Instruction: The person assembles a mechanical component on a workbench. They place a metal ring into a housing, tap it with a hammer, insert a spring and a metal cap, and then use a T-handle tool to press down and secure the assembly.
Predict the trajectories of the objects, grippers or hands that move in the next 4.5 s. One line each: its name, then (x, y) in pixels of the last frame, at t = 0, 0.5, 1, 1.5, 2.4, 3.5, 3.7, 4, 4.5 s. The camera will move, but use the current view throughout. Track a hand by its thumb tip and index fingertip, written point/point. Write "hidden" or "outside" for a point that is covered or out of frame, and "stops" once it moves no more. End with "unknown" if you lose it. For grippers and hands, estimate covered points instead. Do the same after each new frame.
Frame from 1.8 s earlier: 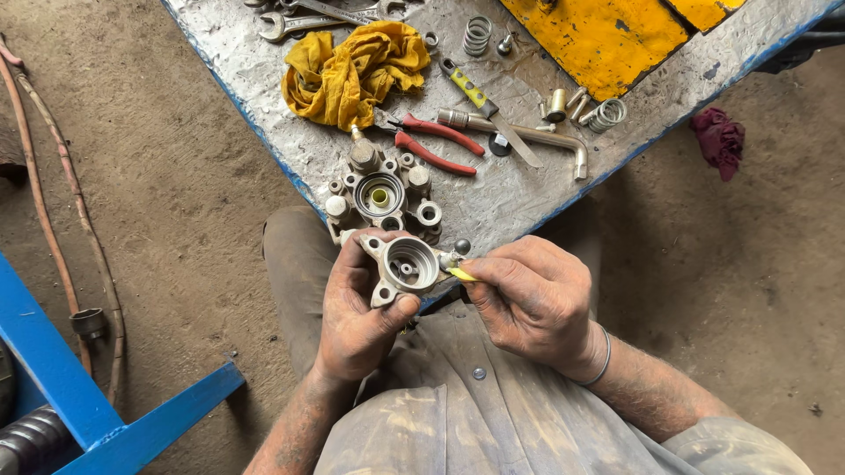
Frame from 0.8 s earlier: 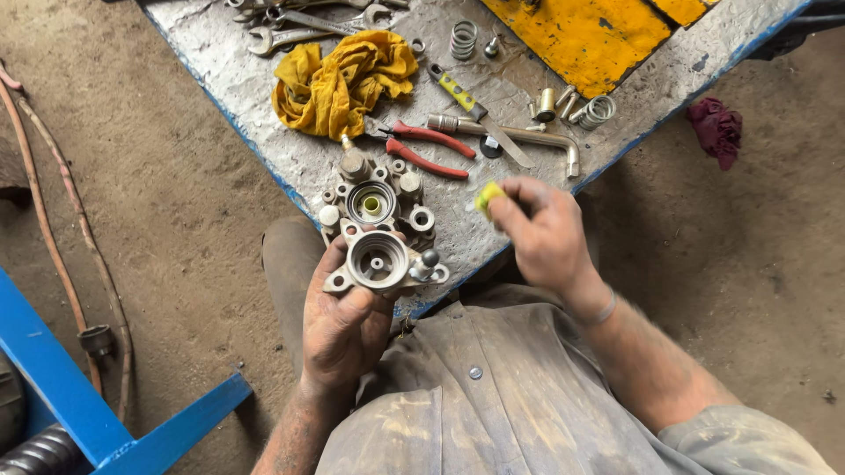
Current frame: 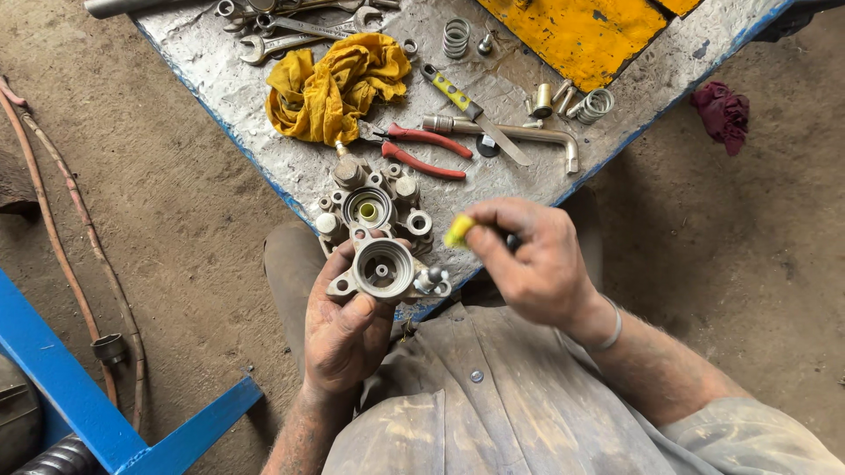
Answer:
metal cap with flange: (383, 269) (371, 265) (383, 268) (387, 274) (384, 270) (398, 294) (399, 294) (330, 275) (333, 229)
small yellow packet: (459, 231) (489, 183) (499, 182) stops
left hand: (363, 300)/(374, 238) (343, 292)/(369, 235) (364, 296)/(374, 238) (385, 309)/(376, 243) (394, 307)/(364, 246) (416, 332)/(378, 267) (414, 334)/(374, 271) (322, 309)/(306, 241) (356, 237)/(316, 191)
right hand: (475, 231)/(463, 223) (499, 176)/(495, 157) (443, 297)/(431, 250) (467, 264)/(456, 258) (436, 312)/(418, 260) (448, 280)/(449, 261) (452, 284)/(451, 269) (466, 278)/(461, 260) (427, 262)/(423, 232)

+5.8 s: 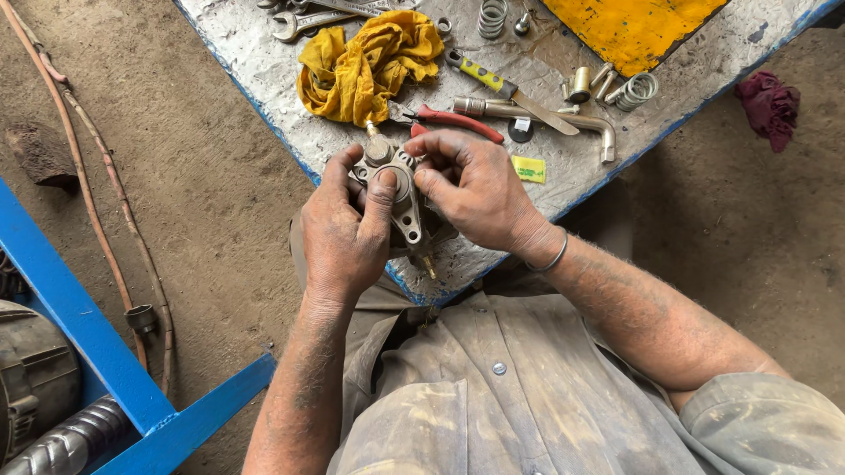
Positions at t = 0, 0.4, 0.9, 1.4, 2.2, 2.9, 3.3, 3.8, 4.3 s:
steel coil spring: (491, 18) (491, 18) (491, 18) (501, 7) (407, 207) (317, 225) (312, 232) (410, 314) (542, 231)
steel coil spring: (636, 91) (636, 91) (636, 91) (636, 91) (636, 91) (636, 91) (636, 91) (636, 91) (618, 82)
left hand: (393, 176)/(360, 152) (402, 176)/(359, 142) (403, 176)/(368, 142) (393, 206)/(342, 150) (397, 248)/(373, 193) (292, 247)/(318, 199) (284, 255)/(316, 200) (406, 348)/(421, 280) (541, 250)/(540, 212)
right hand: (422, 174)/(411, 154) (422, 177)/(415, 157) (422, 182)/(416, 162) (500, 32)/outside (380, 246)/(356, 144) (411, 203)/(404, 135) (406, 193)/(402, 125) (625, 94)/(659, 69) (603, 90)/(636, 73)

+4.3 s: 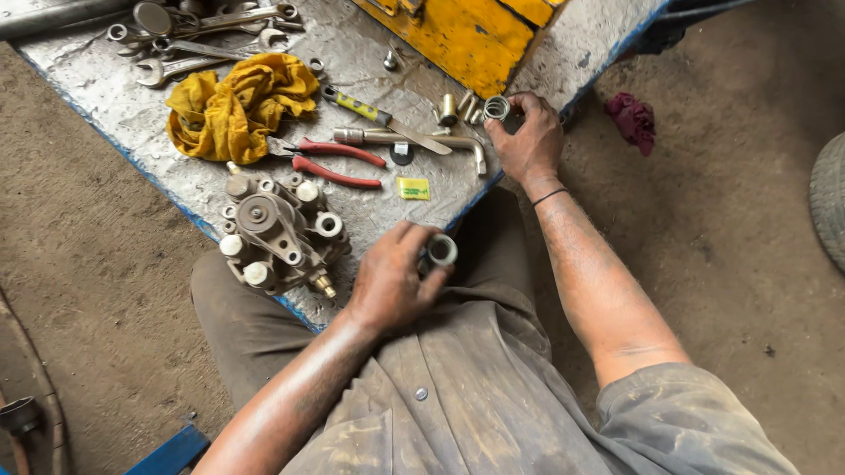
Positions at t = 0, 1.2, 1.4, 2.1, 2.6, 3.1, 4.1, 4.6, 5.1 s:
steel coil spring: (440, 251) (421, 229) (420, 230) (419, 231) (427, 249) (326, 329) (128, 276) (171, 299) (186, 310)
steel coil spring: (496, 110) (441, 219) (440, 219) (438, 217) (457, 214) (344, 58) hidden hidden hidden
left hand: (445, 269)/(438, 233) (419, 248)/(404, 213) (420, 246)/(403, 217) (414, 250)/(407, 212) (426, 267)/(417, 232) (362, 347)/(352, 293) (207, 300)/(169, 269) (244, 303)/(204, 270) (252, 305)/(219, 281)
right hand: (488, 117)/(512, 101) (439, 233)/(448, 210) (438, 233)/(449, 210) (433, 235)/(448, 208) (456, 223)/(463, 204) (345, 87)/(345, 60) (262, 47)/outside (261, 271)/(230, 191) (255, 240)/(239, 196)

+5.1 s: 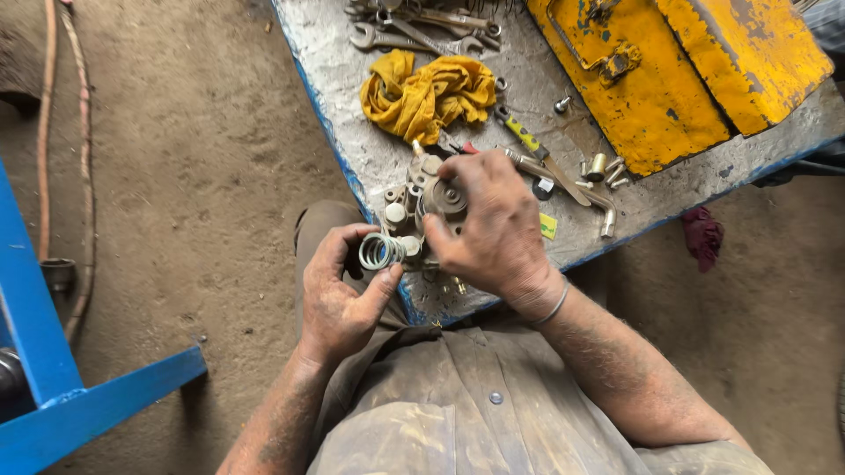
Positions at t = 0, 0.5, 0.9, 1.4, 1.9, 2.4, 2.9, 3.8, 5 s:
metal cap with flange: (448, 198) (513, 167) (504, 178) (478, 191) (449, 198) (445, 203) (438, 206) (442, 210) (447, 204)
metal valve housing: (420, 218) (420, 218) (420, 218) (441, 222) (433, 224) (432, 227) (431, 232) (451, 222) (448, 218)
steel coil spring: (380, 251) (434, 212) (439, 207) (440, 208) hidden hidden hidden hidden hidden
left hand: (396, 267)/(378, 234) (444, 236)/(425, 195) (449, 228)/(434, 186) (442, 233)/(421, 181) (420, 232)/(409, 184) (417, 230)/(408, 168) (409, 225)/(404, 169) (438, 206)/(420, 173) (452, 212)/(455, 181)
right hand: (436, 213)/(449, 171) (499, 185)/(514, 146) (487, 197)/(509, 153) (461, 209)/(479, 164) (432, 217)/(448, 175) (426, 229)/(444, 180) (448, 188)/(438, 176) (491, 257)/(506, 214) (484, 220)/(493, 182)

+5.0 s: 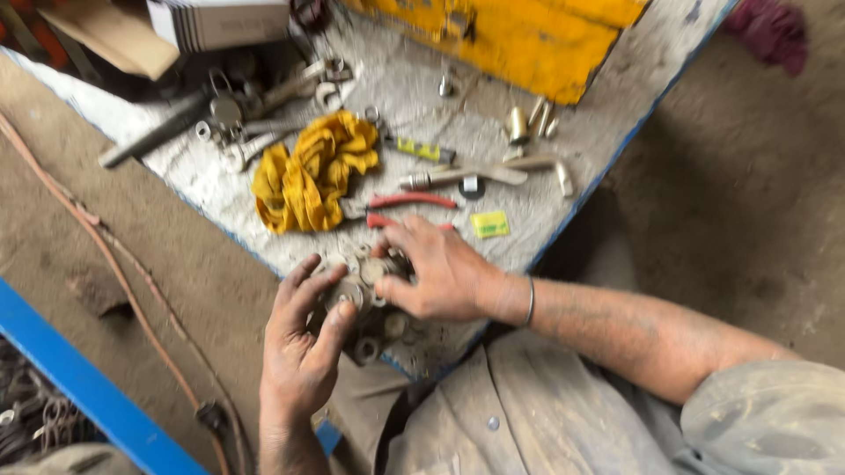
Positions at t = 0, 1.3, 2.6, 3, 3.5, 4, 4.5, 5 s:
metal cap with flange: (343, 298) (335, 316) (328, 322) (328, 314) (328, 315) (325, 317) (326, 305) (327, 294)
metal valve housing: (359, 302) (343, 321) (333, 350) (333, 343) (332, 346) (331, 348) (332, 335) (332, 313)
short steel bolt: (551, 128) (544, 126) (343, 326) (355, 324) hidden hidden hidden hidden
left hand: (347, 307)/(339, 271) (336, 328)/(327, 299) (328, 331)/(328, 288) (331, 326)/(330, 287) (332, 327)/(331, 287) (334, 326)/(330, 287) (327, 312)/(326, 282) (329, 309)/(328, 277)
right hand: (385, 289)/(380, 241) (535, 136)/(546, 121) (338, 336)/(336, 323) (353, 336)/(349, 324) (346, 343)/(342, 330) (350, 348)/(354, 319) (338, 338)/(349, 318) (335, 343)/(356, 312)

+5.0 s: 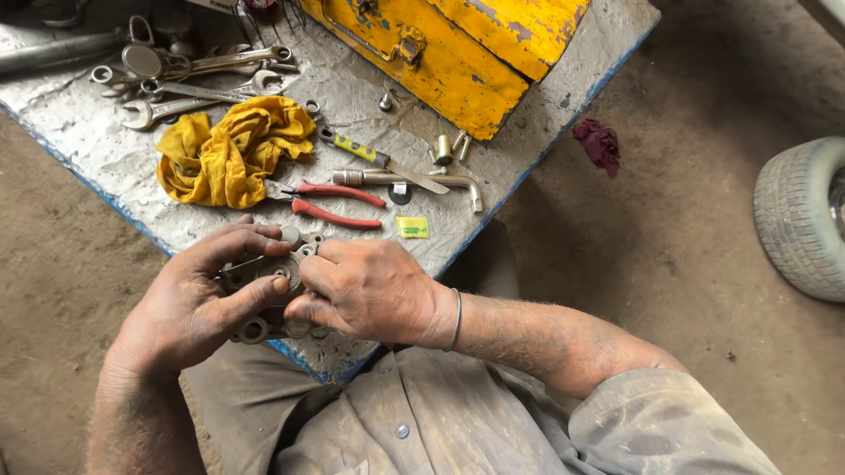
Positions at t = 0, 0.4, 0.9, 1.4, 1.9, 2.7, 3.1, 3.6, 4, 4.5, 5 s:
metal cap with flange: (280, 273) (283, 279) (292, 279) (292, 274) (288, 275) (289, 286) (287, 287) (288, 285) (285, 286) (284, 289) (298, 281)
metal valve housing: (281, 294) (283, 295) (290, 298) (300, 288) (298, 287) (292, 305) (288, 310) (289, 306) (286, 308) (284, 308) (301, 283)
short steel bolt: (433, 154) (433, 154) (433, 154) hidden hidden (311, 251) (309, 252) (307, 253) (305, 254) (307, 258) hidden
left hand: (281, 288)/(283, 256) (286, 287)/(286, 256) (295, 288)/(294, 255) (294, 282)/(292, 251) (293, 286)/(291, 251) (298, 294)/(295, 267) (290, 295)/(293, 262) (292, 293)/(291, 258) (289, 294)/(291, 260) (290, 296)/(289, 261) (280, 295)/(266, 204)
right hand: (295, 318)/(323, 288) (307, 313)/(320, 285) (311, 314)/(330, 289) (418, 153)/(420, 152) (406, 160)/(397, 154) (317, 267)/(319, 261) (319, 266)/(306, 254) (314, 270)/(303, 251) (306, 271)/(314, 257) (311, 282)/(306, 253) (322, 337)/(340, 292)

